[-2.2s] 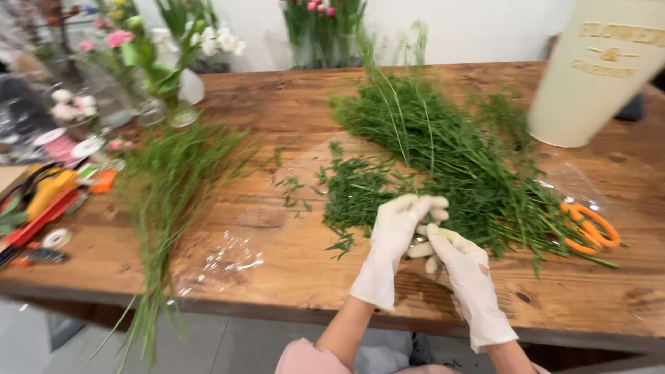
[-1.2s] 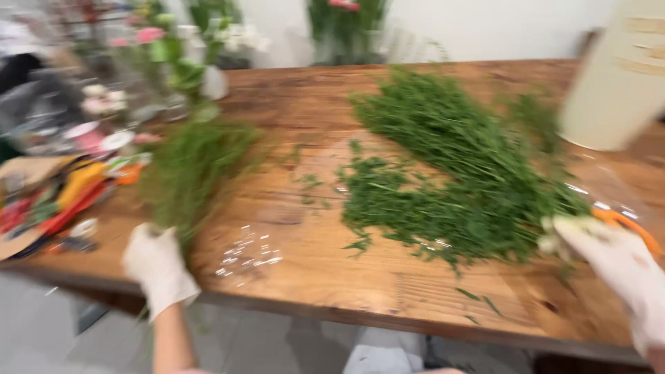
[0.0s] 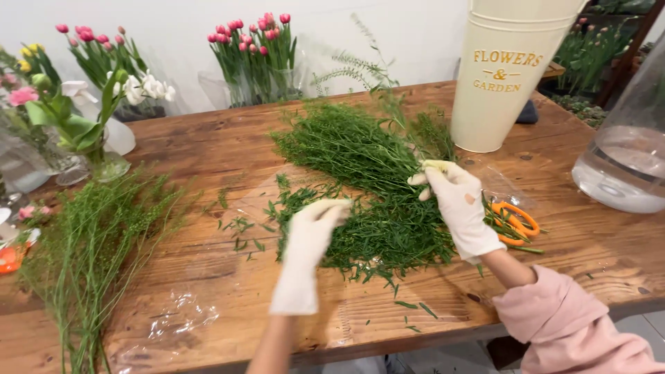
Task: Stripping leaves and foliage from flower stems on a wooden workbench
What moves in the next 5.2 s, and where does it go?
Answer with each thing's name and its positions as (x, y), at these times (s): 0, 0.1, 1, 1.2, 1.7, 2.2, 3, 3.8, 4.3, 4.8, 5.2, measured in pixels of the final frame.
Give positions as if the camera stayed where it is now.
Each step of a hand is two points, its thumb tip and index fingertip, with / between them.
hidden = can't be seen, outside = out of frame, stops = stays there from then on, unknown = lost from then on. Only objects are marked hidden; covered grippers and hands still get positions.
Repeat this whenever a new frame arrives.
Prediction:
long branching green stem: (414, 151) (411, 155) (312, 180) (259, 199) (354, 195) (350, 204) (318, 175) (345, 184) (335, 192) (342, 197) (334, 195)
left hand: (340, 212)/(348, 202) (369, 197)/(377, 185) (277, 151)/(286, 147) (216, 163)/(224, 155) (345, 179)/(350, 174) (324, 166)/(318, 153) (303, 136)/(302, 136) (273, 160)/(288, 163) (314, 163)/(342, 169) (323, 163)/(332, 169) (304, 159)/(316, 183)
right hand: (428, 169)/(422, 162) (422, 176)/(414, 168) (420, 181)/(423, 174) (422, 169)/(428, 165) (359, 220)/(360, 212) (398, 252)/(399, 255) (287, 162)/(298, 154) (350, 156)/(328, 178) (342, 194)/(342, 211) (361, 213)/(364, 224) (361, 208)/(365, 223)

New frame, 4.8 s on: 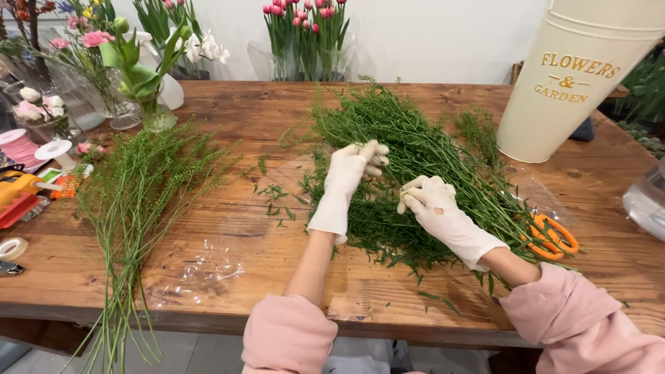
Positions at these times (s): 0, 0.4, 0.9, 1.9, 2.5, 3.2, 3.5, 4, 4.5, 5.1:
long branching green stem: (390, 179) (383, 176) (399, 185) (407, 174) (384, 154) (387, 149) (383, 156) (406, 164) (390, 174) (430, 176)
left hand: (378, 142)/(385, 150) (359, 135)/(366, 161) (391, 156)/(379, 150) (404, 148)/(395, 131) (389, 138)/(388, 131) (393, 122)/(391, 130) (379, 120)/(385, 130) (412, 150)/(418, 149) (371, 130)/(394, 143) (376, 169)/(381, 167)
right hand: (405, 198)/(406, 210) (407, 193)/(408, 209) (417, 201)/(418, 214) (403, 179)/(403, 184) (387, 155)/(375, 162) (367, 137)/(372, 147) (377, 156)/(370, 184) (398, 150)/(389, 166) (397, 188)/(392, 202) (437, 175)/(423, 181)

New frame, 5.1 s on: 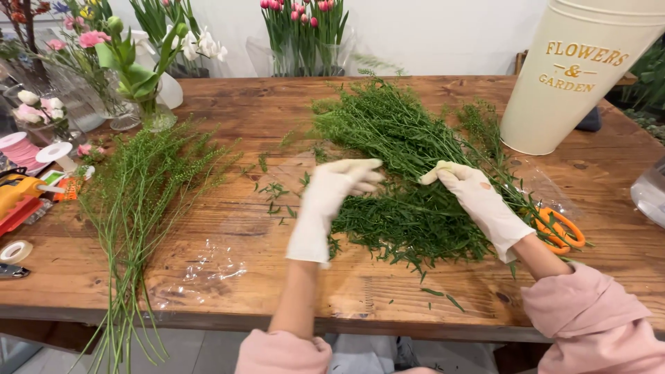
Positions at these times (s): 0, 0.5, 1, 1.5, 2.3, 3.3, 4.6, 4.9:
long branching green stem: (428, 169) (401, 166) (383, 148) (368, 150) (420, 150) (396, 169) (419, 181) (423, 173)
left hand: (373, 164)/(378, 162) (370, 123)/(380, 124) (375, 127)/(377, 123) (351, 111)/(368, 112) (322, 94)/(312, 88) (411, 137)/(401, 134) (409, 143)/(403, 144) (420, 175)/(426, 178)
right hand: (435, 169)/(421, 175) (433, 191)/(429, 180) (361, 156)/(365, 139) (355, 159)/(361, 168) (417, 149)/(414, 163) (395, 156)/(392, 167) (425, 196)/(420, 217) (427, 186)/(419, 208)

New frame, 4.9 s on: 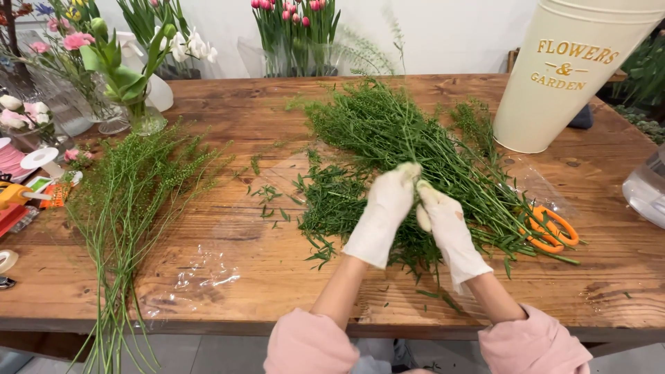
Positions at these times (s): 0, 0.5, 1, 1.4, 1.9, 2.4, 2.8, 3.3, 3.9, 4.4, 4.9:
long branching green stem: (416, 175) (431, 159) (425, 156) (413, 168) (419, 168) (418, 162) (408, 161) (379, 159) (397, 162) (422, 155) (416, 156)
left hand: (413, 177)/(419, 178) (379, 122)/(396, 108) (414, 157)/(421, 161) (360, 127)/(368, 114) (402, 152)/(404, 167) (418, 159)/(414, 169) (409, 146)/(407, 155) (361, 130)/(370, 139) (392, 134)/(398, 150) (381, 134)/(392, 135) (415, 155)/(421, 173)
right hand: (420, 187)/(413, 210) (435, 186)/(451, 189) (431, 181)/(444, 185) (413, 187)/(432, 197) (421, 181)/(434, 189) (419, 178)/(428, 187) (408, 175)/(399, 185) (407, 189)/(410, 213) (401, 172)/(402, 172) (426, 170)/(414, 169) (420, 181)/(412, 181)

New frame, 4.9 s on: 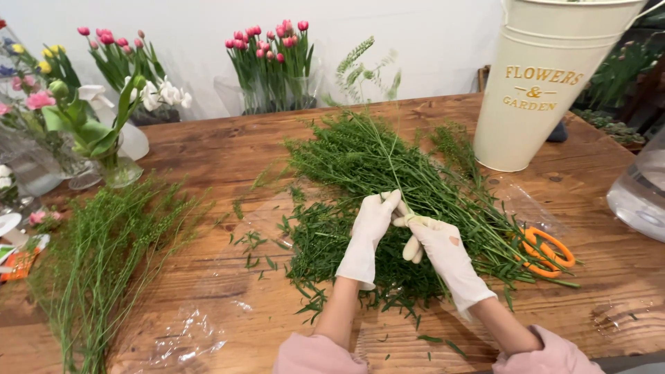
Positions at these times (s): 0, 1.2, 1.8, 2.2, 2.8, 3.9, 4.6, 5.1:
long branching green stem: (401, 195) (299, 216) (80, 324) hidden hidden hidden hidden hidden
leafy green seed-head stem: hidden hidden hidden hidden (446, 192) (382, 208) (328, 185) (315, 196)
bunch of stripped green stems: (96, 270) (96, 270) (96, 270) (87, 291) (92, 280) (84, 277) stops
left hand: (400, 194)/(407, 211) (319, 179)/(327, 176) (79, 352)/(79, 354) (59, 367)/(58, 373) (75, 327)/(71, 323) (323, 165)/(315, 172) (325, 170)/(325, 170) (303, 176)/(313, 179)
right hand: (408, 222)/(399, 222) (389, 272)/(370, 270) (482, 229)/(469, 232) (482, 222)/(478, 224) (462, 203)/(456, 203) (444, 238)/(434, 230) (330, 160)/(330, 189) (316, 194)/(331, 208)

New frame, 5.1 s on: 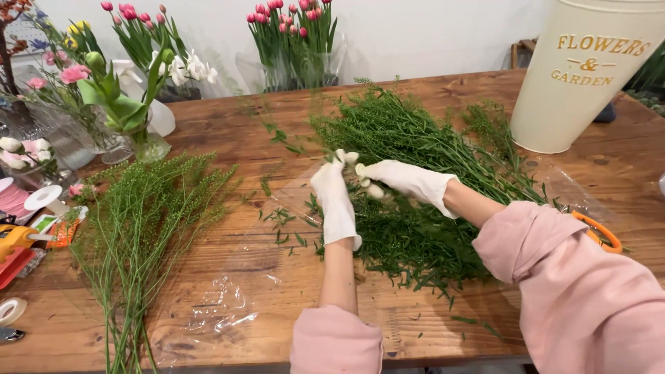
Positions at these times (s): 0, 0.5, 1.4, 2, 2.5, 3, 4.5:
leafy green seed-head stem: (353, 175) (364, 190) (441, 196) (434, 202) (392, 173) (392, 183) (363, 199)
left hand: (341, 154)/(350, 157) (293, 161)/(305, 166) (430, 170)/(421, 171) (364, 148)/(383, 144) (381, 152)/(383, 147) (366, 152)/(378, 155) (342, 143)/(362, 148)
right hand: (354, 172)/(370, 186) (403, 202)/(415, 222) (455, 223)/(452, 228) (485, 263)/(484, 268) (378, 166)/(373, 171) (395, 185)/(398, 202) (349, 175)/(349, 188)

